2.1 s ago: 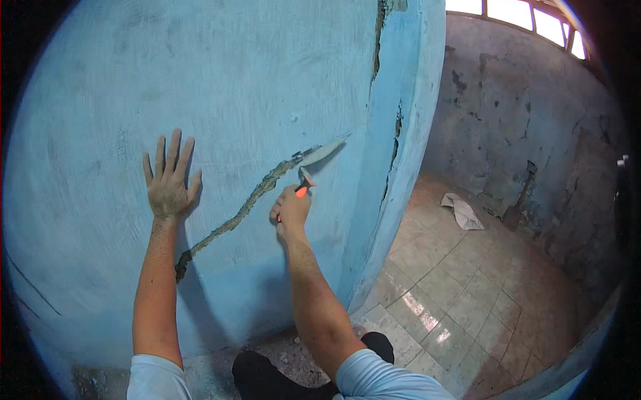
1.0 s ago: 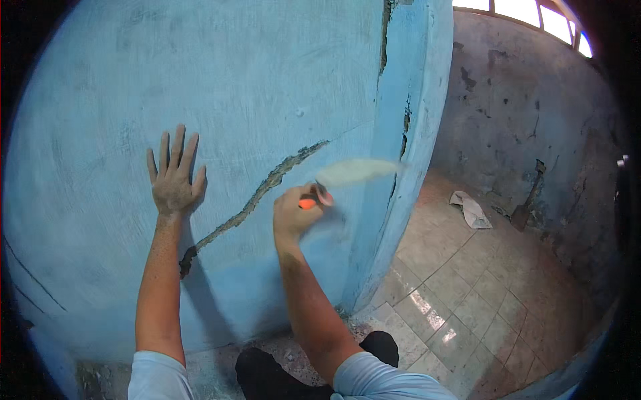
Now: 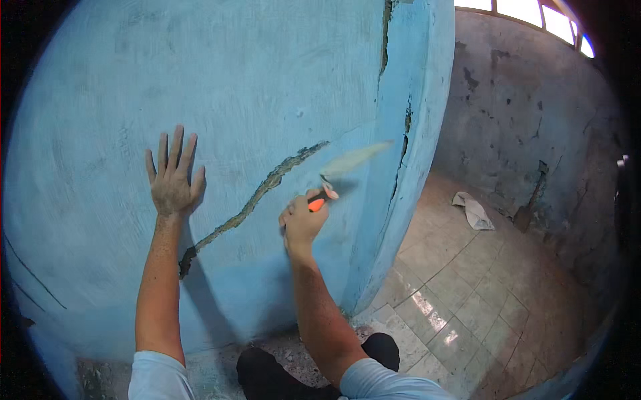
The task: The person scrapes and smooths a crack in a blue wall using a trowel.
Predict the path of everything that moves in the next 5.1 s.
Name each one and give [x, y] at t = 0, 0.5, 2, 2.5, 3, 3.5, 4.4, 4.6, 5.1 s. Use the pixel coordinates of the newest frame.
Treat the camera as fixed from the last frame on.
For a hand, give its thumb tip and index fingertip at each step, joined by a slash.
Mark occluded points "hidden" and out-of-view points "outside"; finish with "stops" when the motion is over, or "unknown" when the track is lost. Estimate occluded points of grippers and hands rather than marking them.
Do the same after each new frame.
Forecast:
pointed trowel with orange and black handle: [327, 174] [315, 172] [317, 175] [308, 171] [313, 169] [327, 167] [335, 166] [317, 165] [314, 164]
right hand: [302, 193]/[306, 200] [295, 199]/[301, 206] [315, 193]/[318, 182] [311, 193]/[311, 184] [317, 189]/[319, 181] [327, 186]/[331, 177] [324, 188]/[327, 176] [318, 186]/[322, 175] [315, 187]/[317, 177]

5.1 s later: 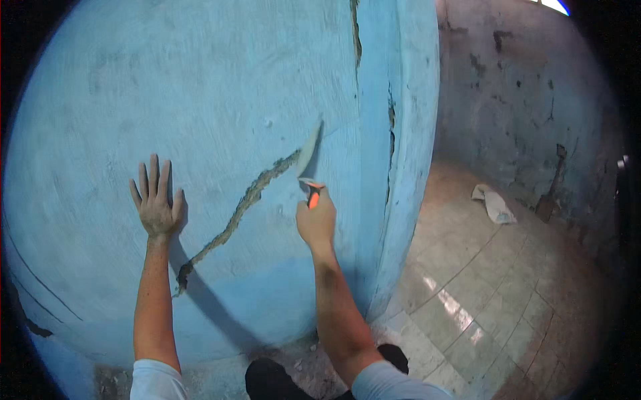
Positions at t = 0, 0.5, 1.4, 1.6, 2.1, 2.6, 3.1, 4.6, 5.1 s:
pointed trowel with orange and black handle: [303, 173] [301, 176] [301, 177] [292, 179] [328, 297] [323, 345] [320, 337] [321, 276] [294, 267]
left hand: [177, 186]/[165, 158] [176, 189]/[166, 162] [178, 187]/[168, 160] [177, 186]/[166, 159] [224, 189]/[217, 154] [302, 226]/[314, 198] [227, 181]/[227, 153] [200, 173]/[194, 145] [198, 175]/[191, 146]
right hand: [306, 198]/[308, 186] [304, 204]/[308, 191] [304, 204]/[307, 192] [297, 206]/[302, 193] [320, 318]/[325, 318] [325, 360]/[327, 356] [330, 346]/[327, 346] [328, 297]/[322, 295] [301, 299]/[302, 285]

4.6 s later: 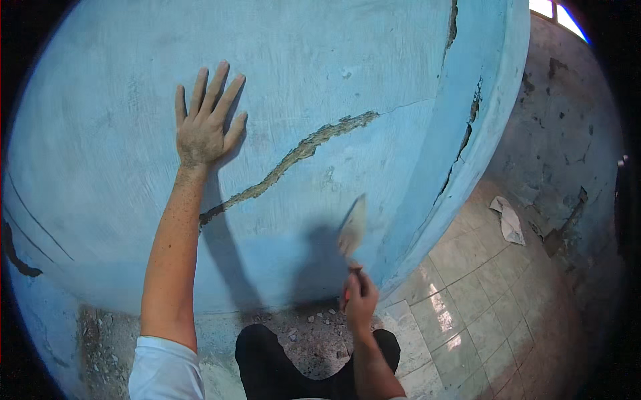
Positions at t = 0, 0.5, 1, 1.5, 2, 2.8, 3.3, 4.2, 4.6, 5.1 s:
pointed trowel with orange and black handle: [349, 252] [325, 237] [316, 212] [330, 210] [323, 234] [430, 165] [369, 122] [370, 126] [409, 137] [367, 129]
left hand: [242, 113]/[243, 78] [239, 114]/[240, 79] [235, 114]/[236, 79] [237, 112]/[239, 77] [235, 116]/[235, 83] [233, 119]/[235, 83] [230, 122]/[233, 86] [238, 125]/[240, 88] [233, 122]/[234, 87] [235, 120]/[238, 83]
right hand: [353, 275]/[345, 272] [325, 274]/[329, 258] [315, 243]/[326, 221] [318, 238]/[329, 219] [331, 256]/[321, 245] [403, 159]/[378, 159] [371, 145]/[353, 152] [378, 163]/[357, 162] [391, 156]/[369, 162] [371, 155]/[352, 163]

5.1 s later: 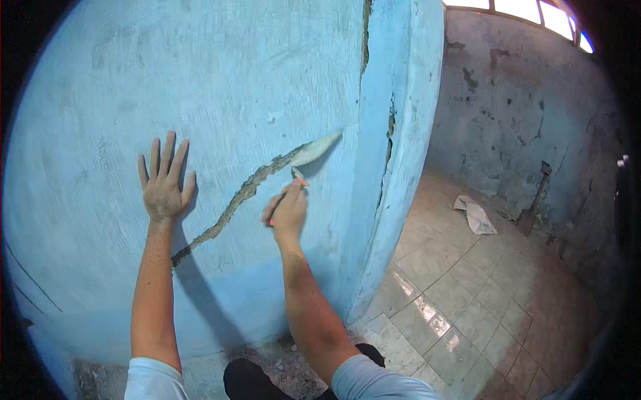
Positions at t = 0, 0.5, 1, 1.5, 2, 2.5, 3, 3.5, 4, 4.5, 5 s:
pointed trowel with orange and black handle: [297, 164] [342, 194] [346, 179] [307, 160] [390, 186] [327, 153] [316, 160] [339, 174] [312, 161] [352, 171] [320, 181]
right hand: [305, 186]/[289, 196] [326, 200]/[303, 201] [326, 188]/[306, 191] [317, 179]/[302, 185] [354, 174]/[328, 181] [328, 172]/[319, 184] [328, 177]/[310, 188] [334, 185]/[310, 191] [313, 178]/[293, 187] [338, 189]/[330, 188] [302, 190]/[295, 189]

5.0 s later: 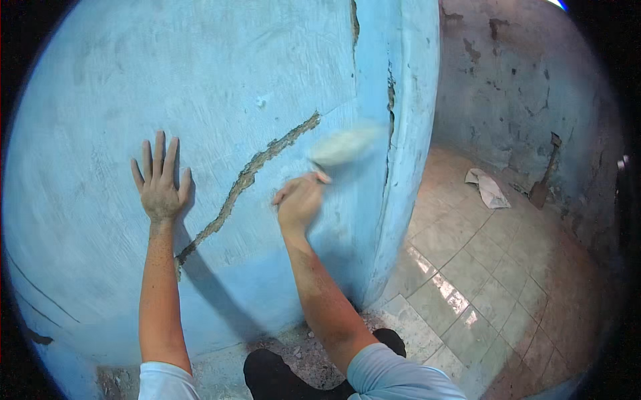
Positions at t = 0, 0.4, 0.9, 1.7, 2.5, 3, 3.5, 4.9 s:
pointed trowel with orange and black handle: [319, 160] [314, 155] [313, 158] [295, 160] [282, 168] [325, 191] [342, 165] [377, 97]
right hand: [301, 172]/[294, 171] [307, 174]/[295, 178] [300, 169]/[287, 179] [308, 176]/[295, 187] [295, 185]/[283, 188] [329, 209]/[320, 205] [346, 190]/[342, 182] [337, 109]/[341, 114]

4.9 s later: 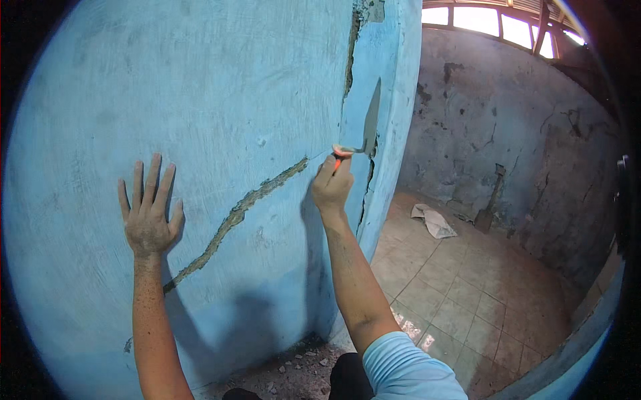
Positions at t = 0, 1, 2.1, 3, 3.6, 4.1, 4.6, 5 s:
pointed trowel with orange and black handle: [366, 146] [376, 154] [359, 148] [345, 131] [362, 131] [370, 132] [357, 123] [349, 119]
right hand: [330, 154]/[330, 158] [337, 160]/[329, 164] [338, 162]/[330, 166] [340, 142]/[328, 160] [346, 141]/[333, 156] [362, 148]/[360, 155] [359, 133]/[361, 139] [351, 130]/[358, 136]

